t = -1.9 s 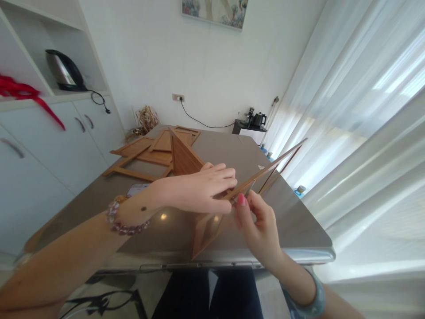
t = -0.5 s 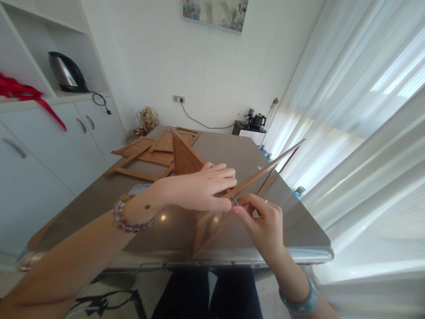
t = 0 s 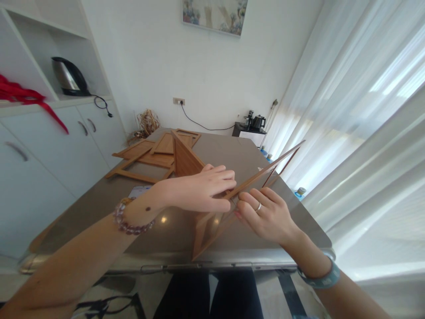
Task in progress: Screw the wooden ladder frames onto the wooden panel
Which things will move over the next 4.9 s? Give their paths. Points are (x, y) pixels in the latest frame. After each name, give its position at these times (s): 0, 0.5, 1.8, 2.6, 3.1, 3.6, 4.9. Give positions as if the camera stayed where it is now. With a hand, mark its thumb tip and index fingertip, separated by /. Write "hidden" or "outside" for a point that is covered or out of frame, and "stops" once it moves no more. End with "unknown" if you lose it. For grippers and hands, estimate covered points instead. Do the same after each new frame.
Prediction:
metal hex key: (236, 206) hidden (234, 203) (224, 212) (220, 212) (225, 208) (234, 202)
left hand: (226, 204)/(218, 198) (229, 204)/(221, 200) (231, 202)/(218, 198) stops
right hand: (233, 209)/(241, 213) (232, 203)/(242, 212) (238, 200)/(234, 221) (237, 199)/(214, 228) (230, 206)/(234, 206) (233, 205)/(233, 206) (235, 203)/(237, 210)

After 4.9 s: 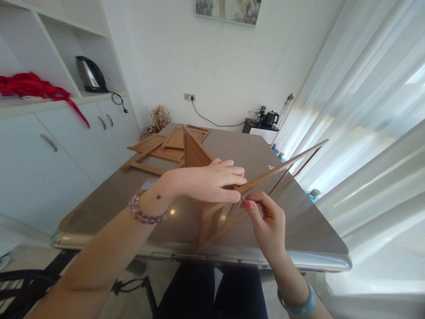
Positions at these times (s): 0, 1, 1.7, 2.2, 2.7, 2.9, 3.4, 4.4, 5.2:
metal hex key: (243, 198) (243, 199) (244, 202) (235, 212) (231, 209) (231, 208) (251, 189) (242, 200) (237, 207)
right hand: (245, 199)/(246, 206) (245, 199)/(238, 214) (251, 208)/(245, 203) (245, 206)/(247, 211) (241, 204)/(250, 212) (241, 204)/(251, 210) (247, 196)/(253, 211) (246, 204)/(237, 212) (245, 201)/(231, 215)

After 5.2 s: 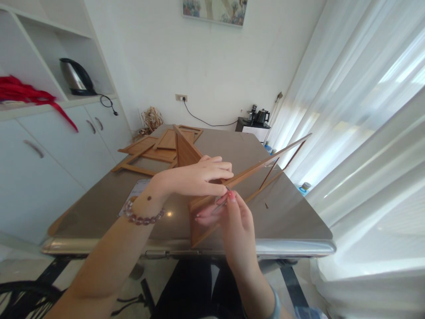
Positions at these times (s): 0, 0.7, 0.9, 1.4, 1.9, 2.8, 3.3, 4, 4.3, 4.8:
metal hex key: (222, 198) (217, 204) (216, 200) (229, 190) (230, 192) (251, 208) (255, 203) hidden hidden hidden
left hand: (230, 190)/(214, 188) (231, 192)/(216, 190) (231, 191)/(215, 188) (227, 190)/(216, 188) (229, 191)/(217, 188) (232, 173)/(218, 186) (229, 177)/(216, 186) (222, 178)/(215, 180) (222, 181)/(213, 180) (223, 181)/(213, 180)
right hand: (229, 191)/(217, 206) (227, 196)/(228, 195) (230, 192)/(231, 195) (234, 184)/(240, 209) (234, 185)/(239, 211) (257, 204)/(243, 199) (248, 202)/(238, 198) (261, 212)/(253, 210) (250, 218)/(244, 214) (277, 210)/(279, 209)

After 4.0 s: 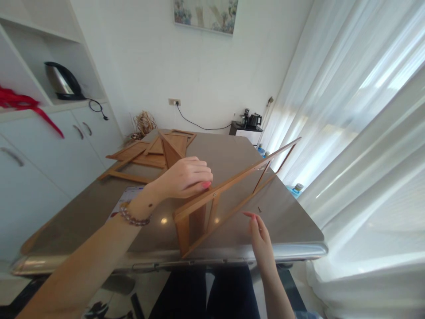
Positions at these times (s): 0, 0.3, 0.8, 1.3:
wooden panel: (174, 157) (176, 158) (178, 161) (177, 169)
right hand: (253, 216)/(245, 215) (242, 223)/(236, 219) (270, 213)/(272, 212) (259, 208)/(260, 210)

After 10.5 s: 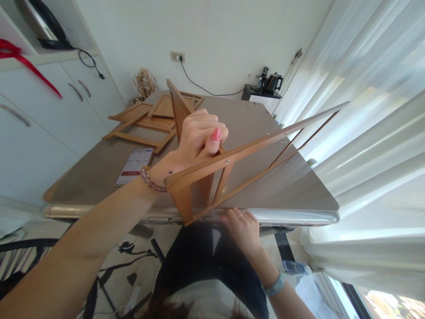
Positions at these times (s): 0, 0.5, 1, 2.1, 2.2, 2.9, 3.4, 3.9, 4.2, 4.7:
right hand: (222, 216)/(229, 221) (221, 219)/(222, 225) (222, 220)/(222, 226) (216, 222)/(209, 237) (217, 222)/(209, 236) (214, 224)/(202, 235) (212, 225)/(201, 239) (211, 219)/(197, 240) (218, 217)/(216, 231) (206, 220)/(192, 231)

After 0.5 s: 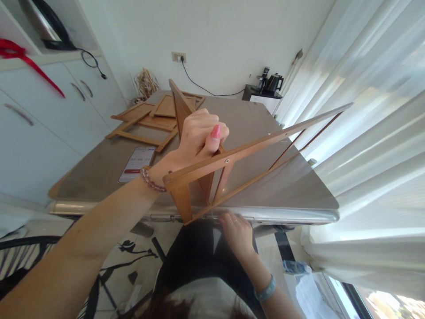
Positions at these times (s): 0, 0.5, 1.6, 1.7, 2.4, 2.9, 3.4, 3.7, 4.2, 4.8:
right hand: (222, 217)/(223, 222) (223, 218)/(223, 224) (217, 220)/(210, 234) (218, 219)/(210, 234) (215, 222)/(203, 232) (213, 222)/(202, 237) (212, 217)/(199, 237) (219, 214)/(217, 227) (208, 217)/(194, 228) (211, 220)/(194, 232)

